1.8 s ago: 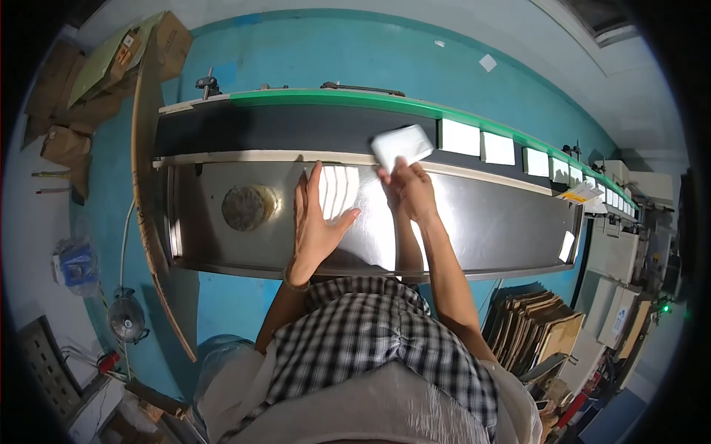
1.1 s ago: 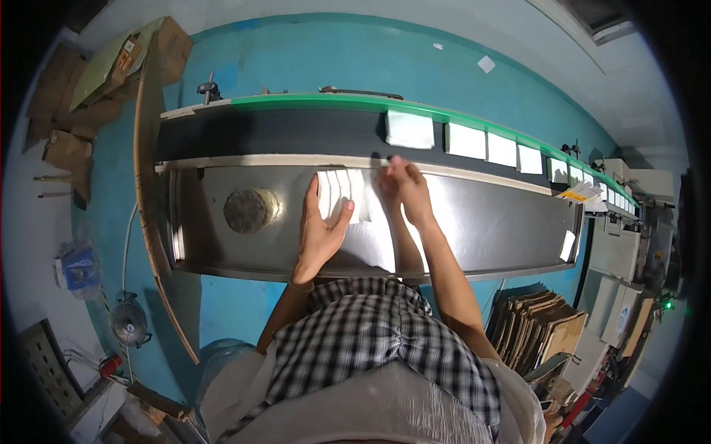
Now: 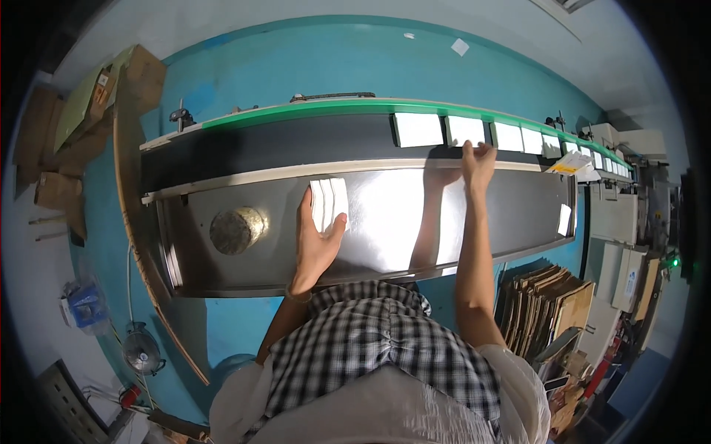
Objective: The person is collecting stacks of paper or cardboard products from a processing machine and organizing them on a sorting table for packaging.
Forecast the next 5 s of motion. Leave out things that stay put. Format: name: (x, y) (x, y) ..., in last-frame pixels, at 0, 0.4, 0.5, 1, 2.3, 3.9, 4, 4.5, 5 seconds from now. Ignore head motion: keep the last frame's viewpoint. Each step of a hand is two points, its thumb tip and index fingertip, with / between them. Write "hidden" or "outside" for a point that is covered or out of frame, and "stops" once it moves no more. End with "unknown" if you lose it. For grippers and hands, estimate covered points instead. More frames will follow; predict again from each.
small stack of folded white tissues: (329, 204) (339, 203) (335, 204) (343, 201) (339, 164) hidden hidden hidden hidden
folded white tissue pack: (465, 131) (496, 140) (518, 134) (426, 177) hidden hidden hidden hidden hidden
left hand: (344, 216)/(314, 188) (347, 217)/(318, 187) (347, 217)/(318, 189) (353, 212)/(323, 186) (337, 183)/(340, 160) outside outside outside outside
right hand: (468, 141)/(481, 143) (501, 134)/(509, 136) (506, 136)/(516, 137) (409, 163)/(421, 156) (383, 169)/(381, 168) outside outside outside (184, 427)/(176, 420)

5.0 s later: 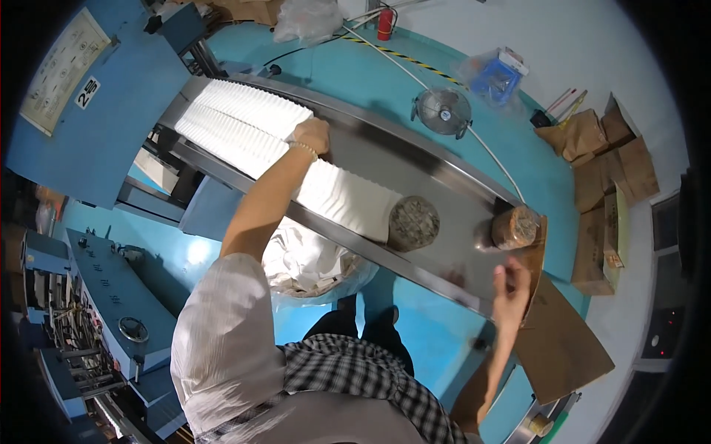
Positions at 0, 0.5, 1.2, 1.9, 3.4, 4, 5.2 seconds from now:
long row of folded white tissues: (317, 186) (317, 186) (317, 186) (335, 191) (321, 184) (331, 194) (479, 265)
orange-brown tape-wrapped cylindrical weight: (515, 228) (479, 208) (322, 128) stops
left hand: (321, 142)/(318, 136) (311, 136)/(310, 128) (330, 172)/(323, 155) (349, 224)/(323, 198) (244, 141)/(232, 143) (260, 137)/(247, 137) (378, 215)/(417, 159)
right hand: (500, 270)/(509, 260) (477, 199)/(498, 188) (394, 160)/(394, 151) (405, 256)/(420, 221) (385, 240)/(410, 205) (401, 208)/(409, 204) (485, 324)/(530, 304)

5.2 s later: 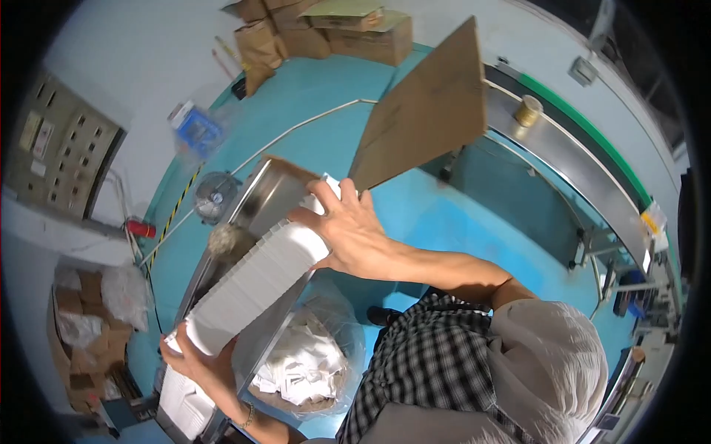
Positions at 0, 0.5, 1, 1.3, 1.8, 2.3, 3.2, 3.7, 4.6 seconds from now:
long row of folded white tissues: (253, 277) (547, 160) (576, 185) (572, 187) (571, 176) (567, 160) (565, 166) stops
left hand: (228, 343)/(178, 322) (496, 171)/(485, 116) (560, 181)/(561, 152) (557, 160)/(548, 127) (556, 159)/(542, 130) (583, 159)/(583, 147) (603, 185)/(601, 178) (602, 183)/(602, 173) (598, 181)/(599, 170)
right hand: (320, 262)/(296, 217) (576, 198)/(594, 166) (594, 225)/(609, 209) (595, 215)/(606, 202) (603, 202)/(607, 208) (609, 180)/(601, 192) (602, 192)/(599, 197) (603, 186)/(596, 192) (602, 177)/(594, 186)

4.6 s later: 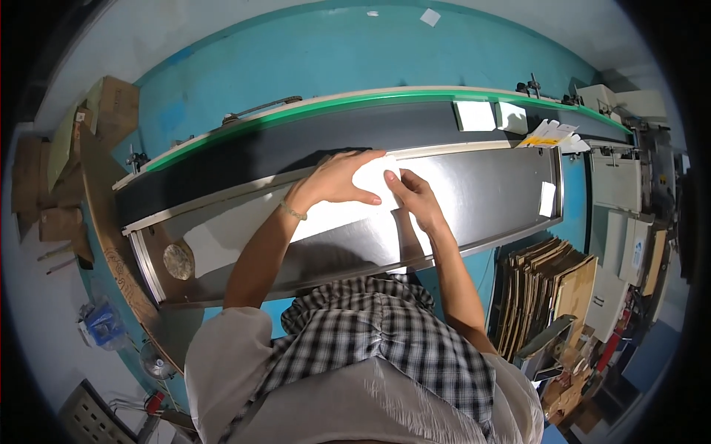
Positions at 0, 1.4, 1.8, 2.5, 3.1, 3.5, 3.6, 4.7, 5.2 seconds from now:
long row of folded white tissues: (300, 216) (287, 219) (282, 221) (280, 220) (272, 222) (269, 224) (269, 224) (259, 225) (257, 225)
folded white tissue pack: hidden (382, 157) (450, 118) (450, 118) (450, 118) (450, 118) (450, 118) hidden hidden
folded white tissue pack: hidden hidden (354, 188) (436, 119) (436, 119) (436, 119) (436, 119) hidden hidden
folded white tissue pack: hidden hidden hidden hidden (360, 176) (400, 115) stops
left hand: (378, 201)/(381, 154) (363, 206)/(362, 164) (358, 203)/(357, 160) (347, 206)/(344, 165) (340, 206)/(338, 166) (334, 206)/(332, 165) (334, 206)/(331, 166) (317, 212)/(315, 169) (315, 210)/(312, 170)
right hand: (390, 173)/(387, 179) (392, 167)/(390, 172) (367, 180)/(366, 182) (367, 182)/(368, 181) (363, 175)/(364, 174) (347, 179)/(345, 184) (346, 185)/(348, 188) (330, 178)/(328, 186) (331, 185)/(333, 188)

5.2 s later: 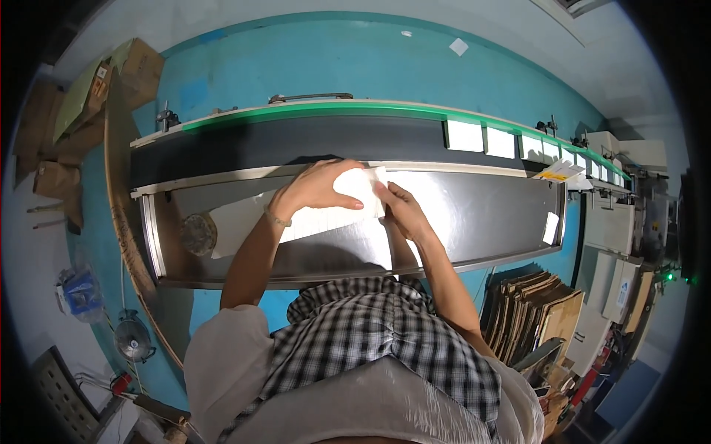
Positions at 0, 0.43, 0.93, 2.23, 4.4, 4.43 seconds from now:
long row of folded white tissues: (294, 213) (292, 212) (289, 214) (280, 214) (268, 215) (268, 215)
left hand: (361, 208)/(359, 169) (357, 207)/(356, 169) (352, 208)/(349, 170) (341, 212)/(338, 179) (311, 213)/(308, 172) (310, 213)/(308, 173)
right hand: (375, 187)/(371, 191) (363, 182)/(361, 186) (363, 178)/(363, 179) (354, 156)/(351, 162) (327, 190)/(328, 191) (328, 193)/(330, 191)

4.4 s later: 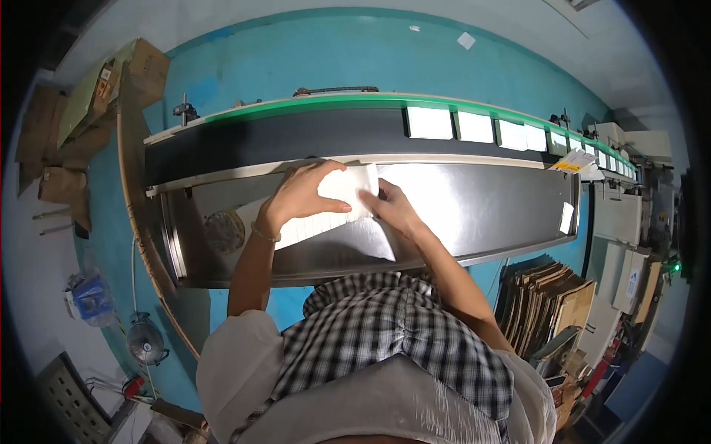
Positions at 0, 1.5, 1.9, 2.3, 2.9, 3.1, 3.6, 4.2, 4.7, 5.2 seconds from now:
long row of folded white tissues: (302, 211) (293, 211) (292, 213) (286, 213) (280, 209) (277, 208) (272, 209) stops
left hand: (348, 209)/(342, 168) (335, 208)/(329, 169) (330, 205)/(323, 172) (318, 210)/(314, 171) (304, 208)/(301, 168) (303, 206)/(299, 166) (299, 205)/(295, 172) (291, 208)/(288, 173) (282, 203)/(270, 175) (254, 233)/(235, 231)
right hand: (363, 188)/(363, 186) (337, 183)/(339, 183) (363, 143)/(357, 153) (334, 197)/(339, 194) (317, 177)/(316, 188) (311, 183)/(315, 195) (316, 185)/(317, 192) (302, 182)/(303, 189) (293, 188)/(300, 192) (294, 187)/(297, 185)

